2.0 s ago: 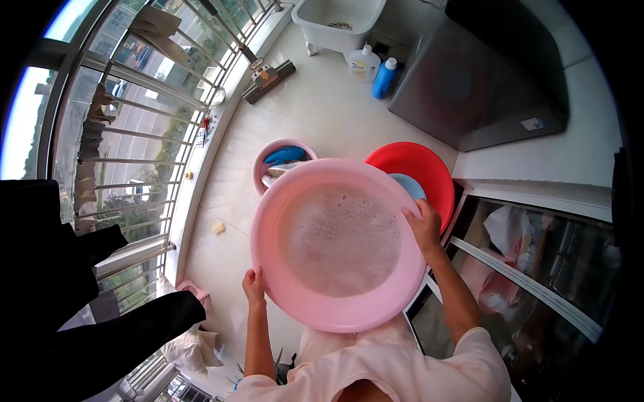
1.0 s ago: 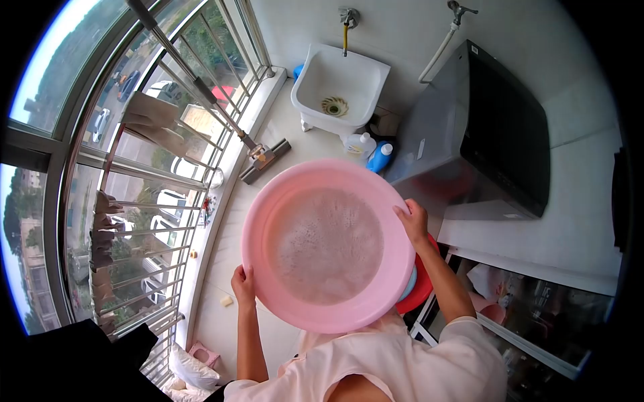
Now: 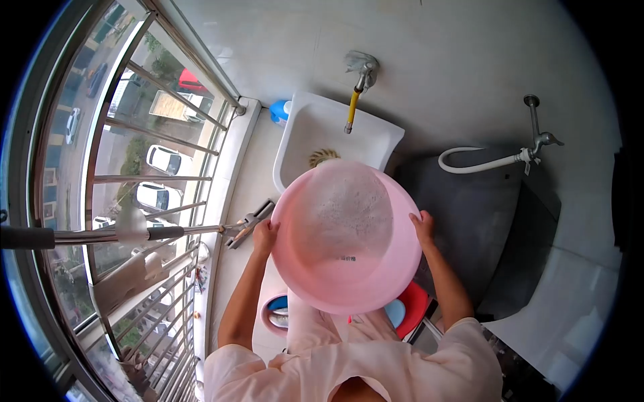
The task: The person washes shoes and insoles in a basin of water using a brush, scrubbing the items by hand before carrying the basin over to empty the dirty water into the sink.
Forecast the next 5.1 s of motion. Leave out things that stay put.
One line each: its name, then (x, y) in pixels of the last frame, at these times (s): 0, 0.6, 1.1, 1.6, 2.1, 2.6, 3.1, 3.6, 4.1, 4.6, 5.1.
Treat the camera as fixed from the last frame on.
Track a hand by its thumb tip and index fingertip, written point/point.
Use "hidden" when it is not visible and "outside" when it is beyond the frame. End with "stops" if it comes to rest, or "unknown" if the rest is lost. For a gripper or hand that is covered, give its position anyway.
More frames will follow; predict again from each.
large pink basin with logo: (346, 237) (338, 236) (338, 223) (336, 230) (326, 198) (326, 215) (323, 222) (317, 211) (316, 209) (333, 169) (334, 168)
left hand: (279, 224)/(273, 227) (276, 194)/(270, 199) (273, 181)/(269, 189) (269, 196)/(266, 197) (271, 163)/(268, 159) (272, 173)/(270, 167) (275, 165)/(272, 171) (277, 137)/(273, 143) (263, 157)/(259, 160) (316, 140)/(311, 134) (346, 125)/(352, 128)
right hand: (410, 214)/(416, 218) (405, 209)/(412, 212) (403, 187)/(411, 189) (408, 201)/(413, 204) (401, 187)/(403, 192) (411, 199)/(418, 190) (398, 191)/(398, 186) (395, 184)/(393, 183) (402, 176)/(406, 164) (399, 141)/(412, 125) (374, 79)/(369, 68)

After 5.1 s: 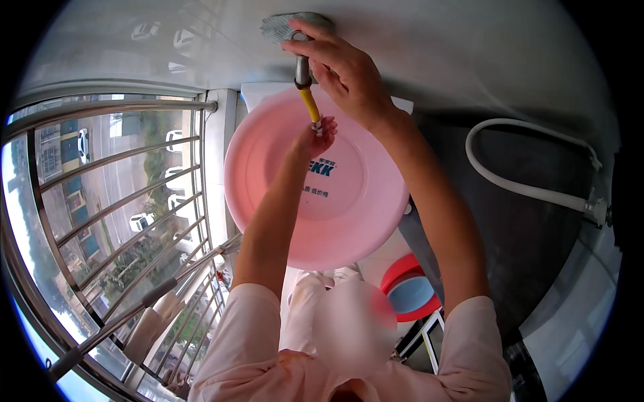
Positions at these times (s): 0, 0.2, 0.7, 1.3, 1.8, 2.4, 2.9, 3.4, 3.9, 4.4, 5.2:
large pink basin with logo: (317, 179) (317, 179) (317, 179) (317, 179) (320, 192) (272, 203) (306, 184) (289, 170) (238, 201) (238, 199) (204, 242)
metal faucet handle: (307, 42) (311, 42) (319, 56) (319, 56) (319, 56) (319, 56) (319, 56) (319, 56) (322, 53) (312, 47) (312, 47)
left hand: (321, 116)/(330, 119) (344, 113)/(349, 119) (311, 119)/(325, 119) (314, 124)/(319, 126) (244, 205)/(240, 192) (196, 233)/(183, 219) (226, 210)/(220, 197) (217, 217)/(212, 212) (194, 268)/(192, 262) (250, 294)/(247, 311) (238, 344)/(238, 357)
right hand: (314, 66)/(290, 50) (324, 62)/(299, 44) (337, 128)/(326, 130) (319, 163)/(319, 149) (399, 187)/(412, 168) (357, 182)/(365, 172) (392, 171)/(399, 161) (375, 143)/(383, 135) (328, 89)/(342, 55) (308, 137)/(315, 103) (385, 289)/(397, 274)

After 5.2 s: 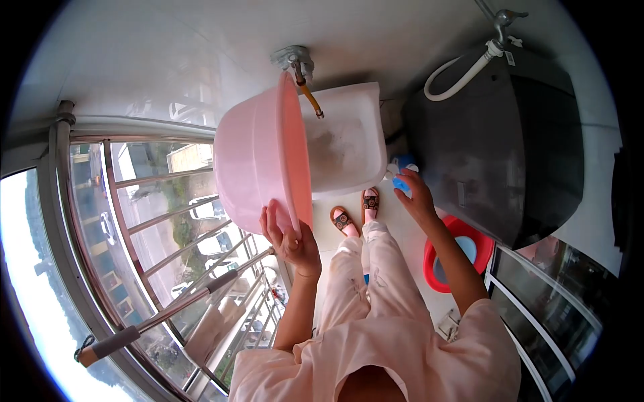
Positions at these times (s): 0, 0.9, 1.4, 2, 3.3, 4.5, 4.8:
large pink basin with logo: (265, 159) (329, 235) (399, 248) (401, 257) (412, 295) (391, 329) (391, 329)
left hand: (294, 221)/(294, 229) (309, 289)/(304, 285) (388, 305)/(389, 301) (382, 362)/(380, 363) (418, 350)/(416, 350) (379, 329)/(373, 329) (363, 315)/(355, 318)
right hand: (396, 191)/(399, 175) (460, 243)/(461, 230) (454, 246)/(451, 242) (443, 270)/(444, 265) (446, 299)/(446, 296) (400, 313)/(396, 308) (389, 280)/(390, 272)

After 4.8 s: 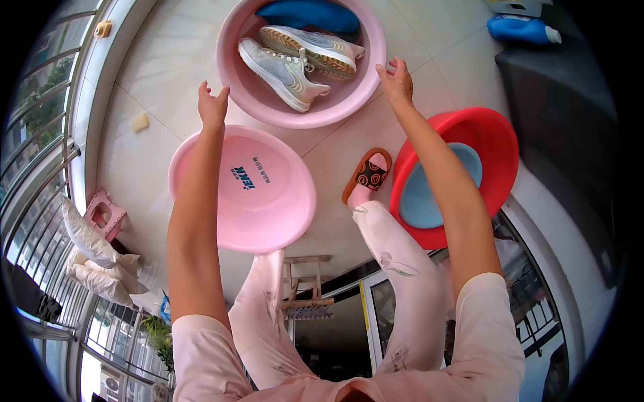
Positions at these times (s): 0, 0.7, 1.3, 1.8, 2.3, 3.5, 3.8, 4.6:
small pink basin: (301, 56) (321, 75) (331, 172) (250, 240) (239, 223) (241, 254) (244, 276) (364, 81)
white and gray sneaker: (281, 76) (302, 92) (299, 203) (241, 260) (220, 233) (228, 221) (227, 229) (227, 229)
white and gray sneaker: (312, 51) (330, 67) (353, 163) (263, 228) (249, 204) (250, 172) stops
blue and gray insole: (308, 15) (328, 31) (342, 112) (243, 204) (231, 180) (249, 154) stops
left hand: (228, 87)/(206, 82) (252, 90)/(247, 86) (259, 216)/(255, 206) (216, 266)/(216, 264) (203, 243)/(204, 241) (182, 239)/(186, 237) (168, 263)/(176, 265) (243, 210)/(227, 202)
right hand: (375, 65)/(391, 57) (392, 60)/(400, 65) (447, 155)/(451, 163) (304, 214)/(314, 217) (282, 199)/(291, 200) (304, 216)/(306, 215) (311, 243)/(314, 242) (390, 125)/(389, 129)

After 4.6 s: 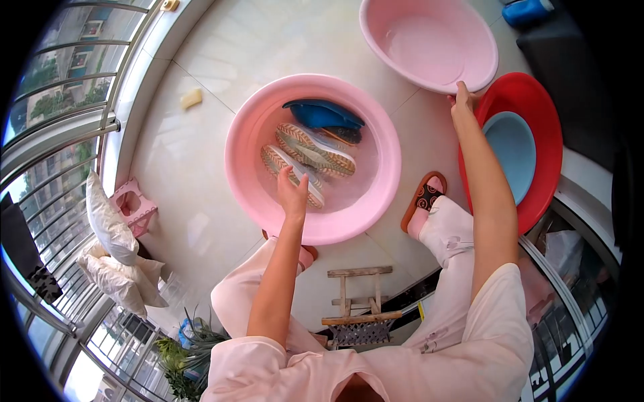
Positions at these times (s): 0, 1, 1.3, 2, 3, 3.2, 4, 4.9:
large pink basin with logo: (313, 159) (311, 170) (315, 175) (324, 190) stops
white and gray sneaker: (285, 171) (292, 190) (300, 196) (296, 211) stops
white and gray sneaker: (316, 150) (319, 171) (327, 184) (333, 225) (341, 244) stops
blue and gray insole: (340, 132) (340, 132) (340, 132) (340, 132) (350, 160) (339, 165) (314, 159) (321, 170)
blue and gray insole: (323, 114) (322, 141) (332, 153) (345, 183) (332, 178) (322, 186) (293, 163) (296, 169)
orange scrub brush: (344, 136) (338, 160) (347, 167) (348, 191) (348, 191) (348, 191) (338, 165) (309, 181)
left hand: (308, 177)/(290, 167) (325, 235)/(318, 233) (326, 241)/(317, 240) (337, 240)/(334, 233) (321, 208)/(310, 201) (312, 201)/(308, 192) (309, 191)/(309, 182) (308, 194)/(321, 184)
right hand: (457, 78)/(456, 86) (348, 220)/(360, 214) (350, 226)/(359, 221) (355, 239)/(360, 234) (356, 184)/(352, 179) (339, 188)/(332, 179) (343, 172)/(355, 155) (314, 189)/(320, 170)

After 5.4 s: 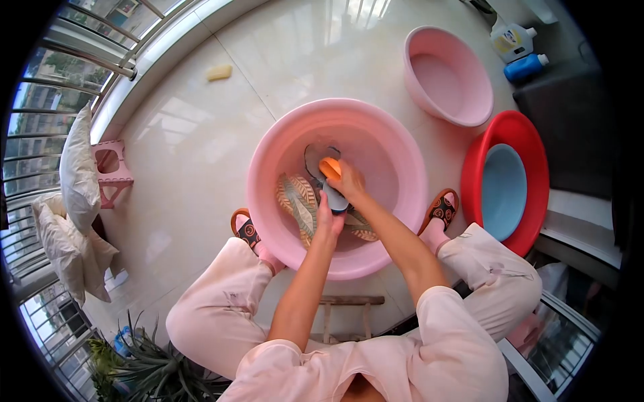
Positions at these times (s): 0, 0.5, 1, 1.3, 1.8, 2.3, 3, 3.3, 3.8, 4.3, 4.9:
blue and gray insole: (331, 180) (338, 171) (348, 184) (347, 214) (368, 236) (376, 240) (394, 165) stops
blue and gray insole: (313, 166) (317, 169) (317, 176) (324, 203) (324, 203) (324, 203) (349, 190) (353, 193) (345, 192) (345, 184) (339, 208)
orange scrub brush: (331, 169) (339, 180) (345, 203) (354, 185) (355, 197) (361, 192) (361, 177) (362, 178) (353, 189) (353, 205) (349, 199)
left hand: (319, 191)/(332, 185) (316, 189)/(336, 183) (326, 198)/(340, 193) (337, 218)/(339, 214) (339, 243)/(335, 235) (339, 238)/(336, 231) (338, 182)/(348, 180) (340, 183)/(353, 181) (335, 195)/(346, 190) (334, 189)/(348, 187) (331, 216)/(332, 214)
right hand: (328, 184)/(338, 168) (336, 194)/(346, 179) (341, 216)/(351, 200) (348, 195)/(359, 179) (352, 204)/(356, 187) (358, 198)/(363, 183) (354, 187)/(367, 173) (355, 186)/(368, 175) (349, 199)/(361, 184) (346, 217)/(359, 203) (348, 210)/(354, 194)

